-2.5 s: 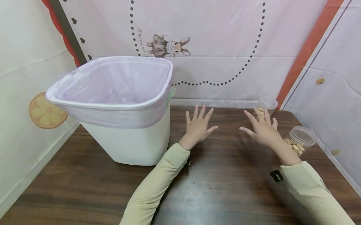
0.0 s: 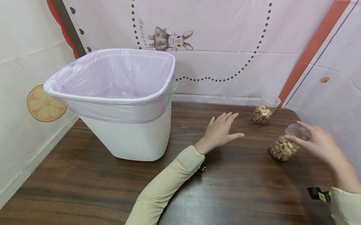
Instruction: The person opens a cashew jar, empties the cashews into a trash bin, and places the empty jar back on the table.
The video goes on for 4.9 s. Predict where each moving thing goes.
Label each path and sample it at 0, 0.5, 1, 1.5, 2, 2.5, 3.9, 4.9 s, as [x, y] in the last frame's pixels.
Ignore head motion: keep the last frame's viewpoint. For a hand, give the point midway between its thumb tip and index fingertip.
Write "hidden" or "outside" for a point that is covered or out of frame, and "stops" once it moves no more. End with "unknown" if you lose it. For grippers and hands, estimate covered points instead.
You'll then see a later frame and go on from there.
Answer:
clear plastic cashew jar: [288, 143] [276, 135] [263, 131] [253, 128] [245, 127] [239, 125] [233, 121] [229, 117]
right hand: [291, 128] [280, 122] [269, 119] [261, 116] [255, 115] [251, 115] [249, 110] [243, 108]

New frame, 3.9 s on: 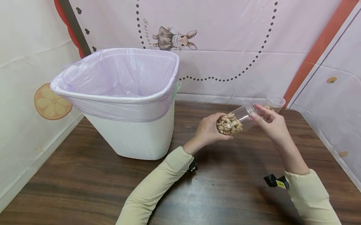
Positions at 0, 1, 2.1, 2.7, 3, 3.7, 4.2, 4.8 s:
left hand: [228, 127] [222, 123] [220, 126] [219, 127] [220, 125] [219, 123] [221, 125] [221, 126]
right hand: [253, 110] [247, 108] [244, 110] [242, 112] [244, 110] [241, 111] [243, 111] [238, 111]

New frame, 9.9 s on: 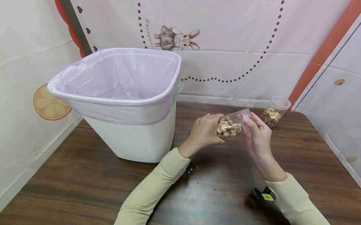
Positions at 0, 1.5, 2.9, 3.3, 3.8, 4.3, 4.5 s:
clear plastic cashew jar: [234, 124] [232, 122] [231, 123] [230, 122] [225, 115] stops
left hand: [222, 130] [219, 127] [220, 132] [219, 130] [215, 124] stops
right hand: [245, 114] [243, 115] [243, 115] [244, 114] [237, 103] stops

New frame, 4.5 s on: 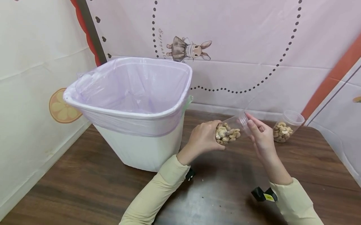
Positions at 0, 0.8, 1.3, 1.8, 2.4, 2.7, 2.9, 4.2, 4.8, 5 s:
right hand: [245, 117] [244, 120] [245, 119] [243, 118] [243, 120] [243, 121] [243, 121] [243, 121] [240, 122] [241, 122]

